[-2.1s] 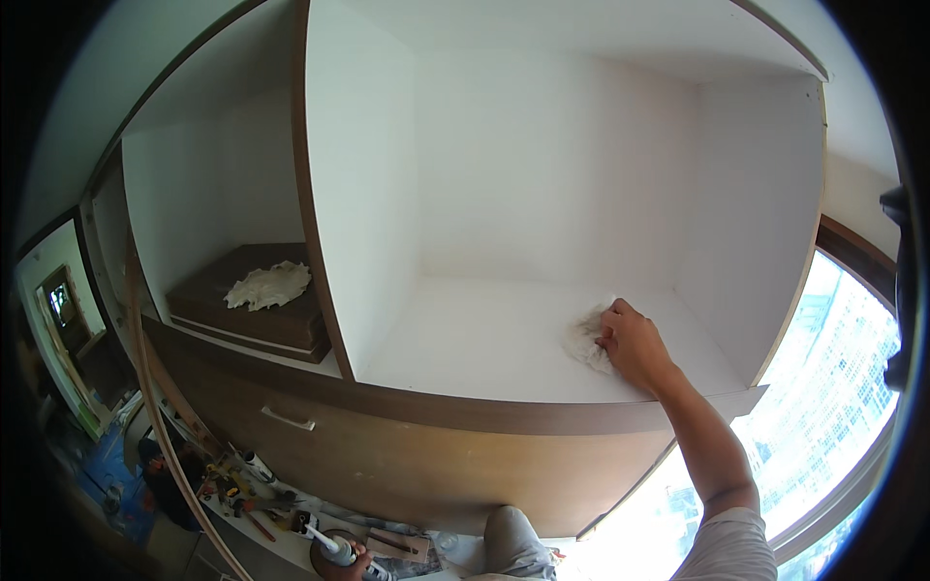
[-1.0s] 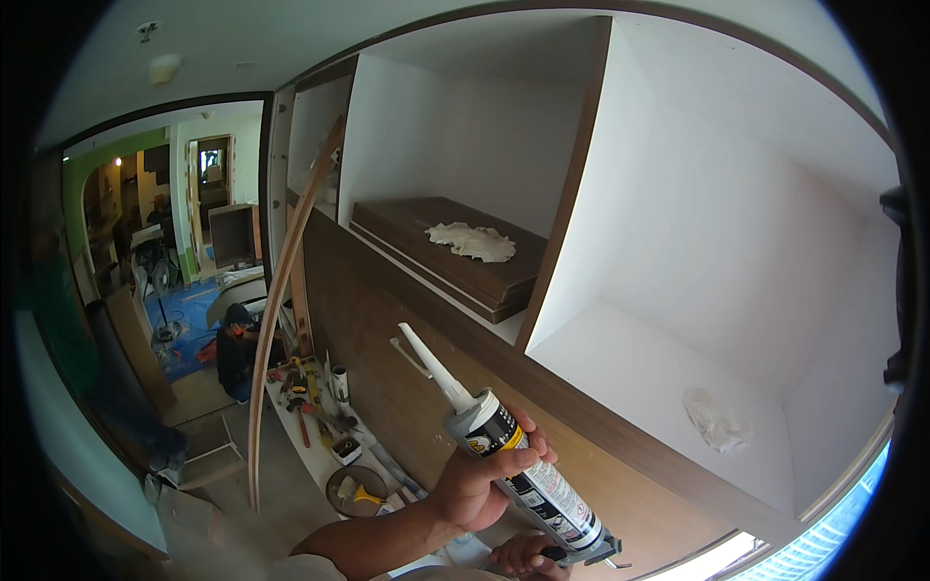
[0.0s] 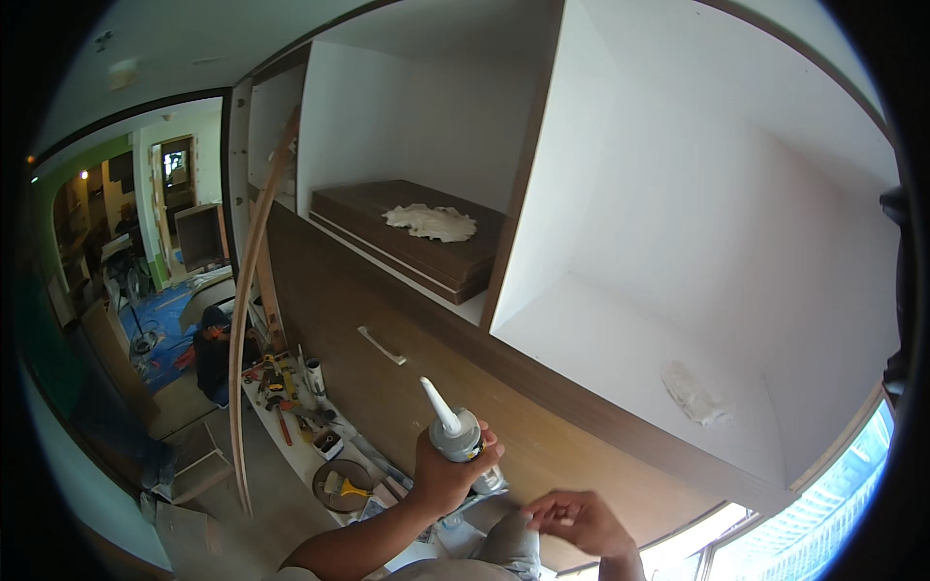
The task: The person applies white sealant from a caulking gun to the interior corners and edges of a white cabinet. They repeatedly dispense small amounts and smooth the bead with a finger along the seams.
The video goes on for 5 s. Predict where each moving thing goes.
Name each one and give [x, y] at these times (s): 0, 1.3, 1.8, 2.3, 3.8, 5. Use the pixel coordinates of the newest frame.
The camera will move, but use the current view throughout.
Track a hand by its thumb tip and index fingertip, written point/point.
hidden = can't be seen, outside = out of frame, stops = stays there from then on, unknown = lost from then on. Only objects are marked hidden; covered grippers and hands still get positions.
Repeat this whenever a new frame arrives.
caulking gun with white sealant tube: [468, 453] [437, 463] hidden hidden hidden hidden
left hand: [500, 451]/[484, 432] [472, 462]/[453, 446] [404, 513]/[394, 495] outside outside outside
right hand: [531, 529]/[524, 512] [515, 439]/[516, 417] [642, 211]/[634, 186] [633, 152]/[620, 129] [631, 176]/[610, 146] [640, 142]/[618, 117]

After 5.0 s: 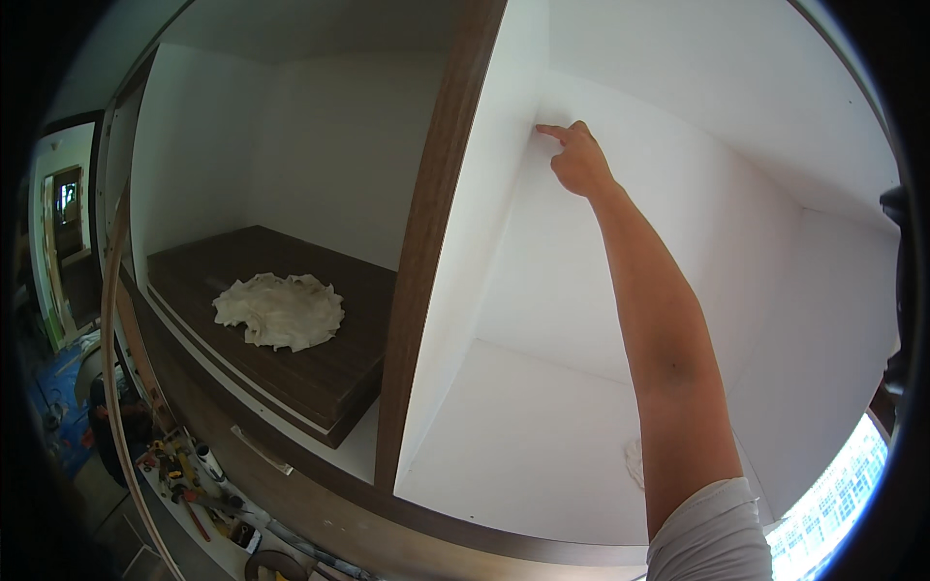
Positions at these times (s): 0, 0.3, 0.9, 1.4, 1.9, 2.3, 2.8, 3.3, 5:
crumpled white rag: [634, 463] [634, 463] [634, 463] [634, 463] [634, 463] [634, 463] [638, 476] [651, 472] [651, 472]
right hand: [570, 161]/[541, 128] [567, 169]/[537, 133] [568, 169]/[540, 130] [560, 181]/[535, 145] [535, 238]/[520, 193] [548, 354]/[514, 324] [673, 479]/[675, 473] outside outside

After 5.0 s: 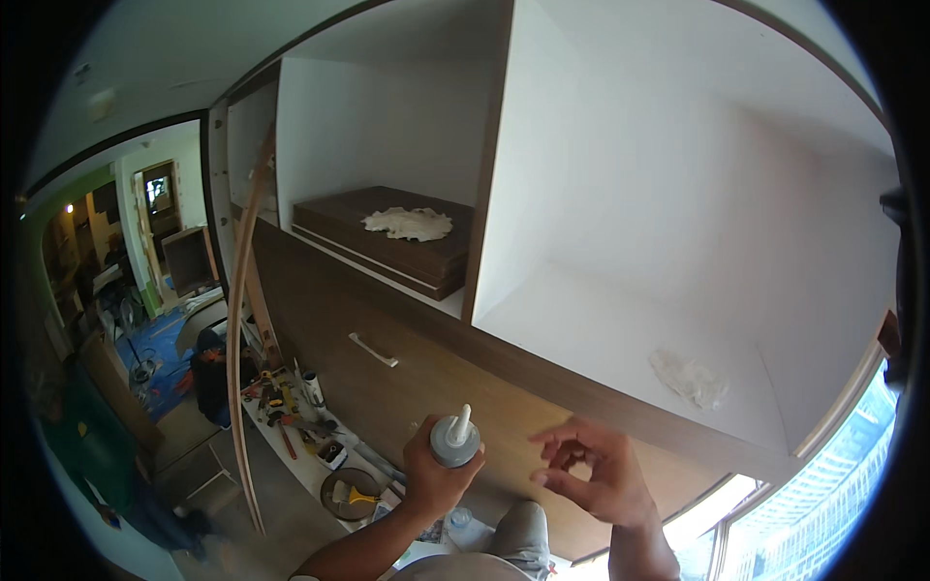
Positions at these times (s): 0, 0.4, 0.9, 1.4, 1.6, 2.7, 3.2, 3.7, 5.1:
caulking gun with white sealant tube: [452, 450] [448, 458] [453, 448] [424, 486] hidden hidden hidden hidden [423, 482]
left hand: [483, 450]/[461, 430] [477, 458]/[455, 434] [473, 451]/[455, 427] [439, 497]/[430, 487] [416, 545]/[414, 527] [410, 554]/[411, 537] [407, 553]/[408, 536] [409, 554]/[411, 537] [441, 488]/[430, 470]
right hand: [537, 481]/[537, 453] [493, 442]/[498, 419] [506, 419]/[513, 402] [606, 174]/[599, 154] [610, 119]/[598, 99] [611, 118]/[588, 90] [609, 144]/[584, 124] [613, 95]/[592, 72] [691, 378]/[702, 370]

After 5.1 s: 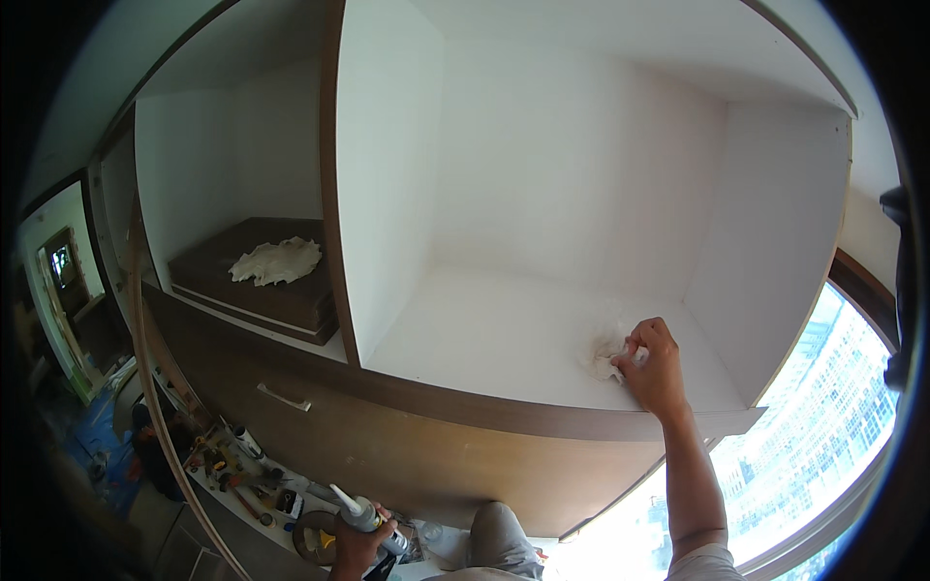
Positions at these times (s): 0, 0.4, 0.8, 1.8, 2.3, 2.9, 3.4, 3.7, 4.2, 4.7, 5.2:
caulking gun with white sealant tube: [375, 526] [358, 512] [391, 511] [411, 492] [423, 493] [415, 483] [377, 481] [373, 489] [374, 480] hidden hidden
left hand: [395, 527]/[377, 512] [332, 520]/[303, 480] [363, 516]/[338, 476] [390, 483]/[363, 458] [408, 489]/[377, 461] [400, 478]/[366, 458] [409, 473]/[382, 464] [401, 479]/[371, 467] [400, 470]/[374, 459] [380, 521]/[367, 511] [373, 511]/[364, 504]
right hand: [620, 361]/[630, 352] [462, 557]/[442, 524] [497, 561]/[484, 566] [506, 559]/[495, 563] [504, 550]/[506, 563] [496, 532]/[488, 546] [420, 493]/[416, 455] [372, 478]/[364, 451] [389, 451]/[385, 435] [480, 140]/[468, 115] [484, 66]/[464, 41]

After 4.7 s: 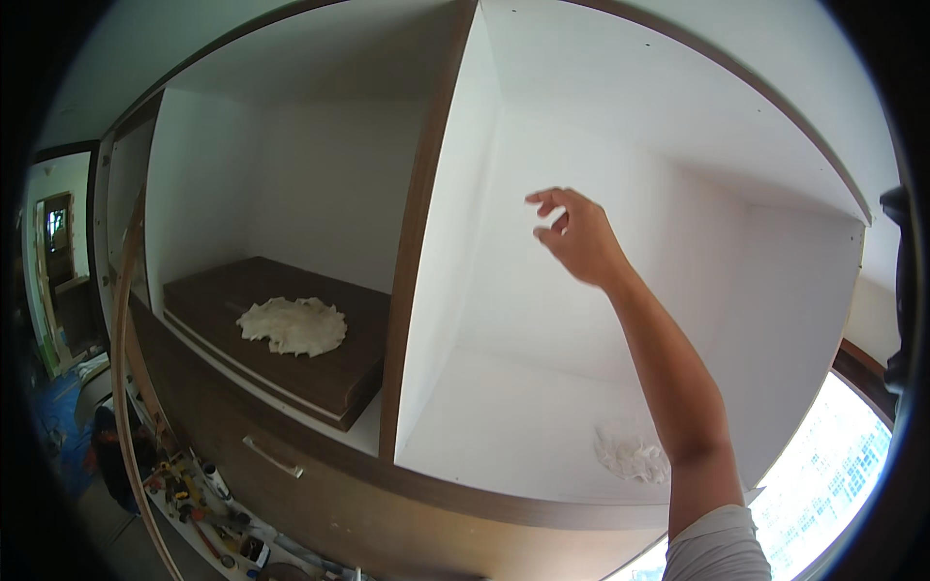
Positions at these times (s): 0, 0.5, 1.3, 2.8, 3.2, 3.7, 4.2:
left hand: outside outside/[350, 573] [365, 573]/[354, 564] [365, 580]/[353, 567] stops
right hand: [540, 236]/[531, 207] [535, 149]/[518, 117] [529, 150]/[511, 113] [519, 130]/[510, 125] [517, 115]/[515, 115] [512, 125]/[504, 113] [527, 135]/[515, 121]

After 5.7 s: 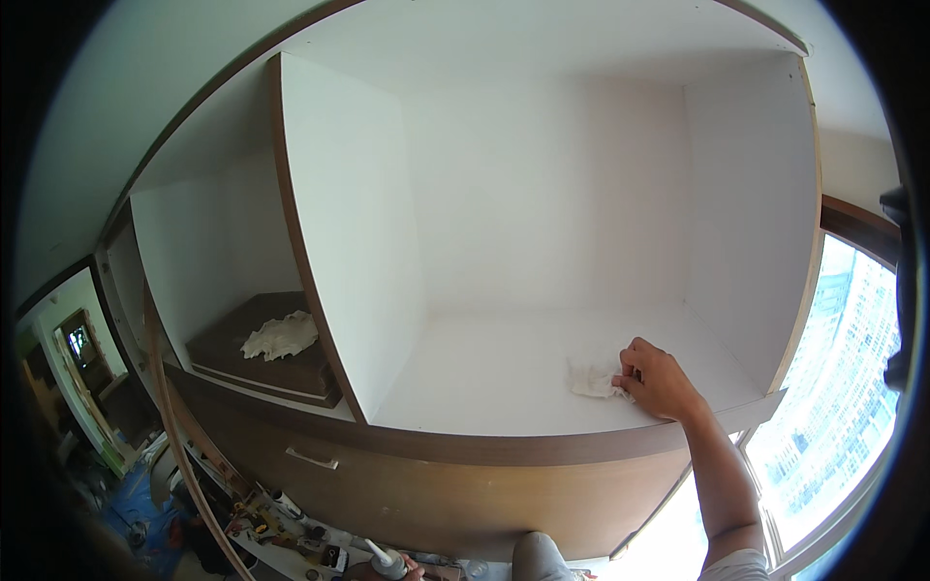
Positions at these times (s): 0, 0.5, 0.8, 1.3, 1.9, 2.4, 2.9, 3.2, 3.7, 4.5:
caulking gun with white sealant tube: [392, 568] [349, 552] [398, 544] [453, 512] [449, 513] [412, 523] [417, 530] [418, 522] [395, 538] hidden
left hand: [418, 575]/[404, 559] [287, 558]/[274, 519] [332, 542]/[325, 505] [458, 510]/[421, 486] [451, 511]/[415, 489] [453, 511]/[422, 504] [446, 520]/[412, 507] [443, 515]/[415, 507] [419, 538]/[395, 527] [414, 555]/[396, 548]
right hand: [618, 382]/[630, 377] outside outside [525, 560]/[533, 579] [525, 556]/[533, 577] [489, 541]/[487, 519] [425, 525]/[419, 510] [432, 490]/[430, 479] [427, 231]/[407, 210] [408, 111]/[405, 100]

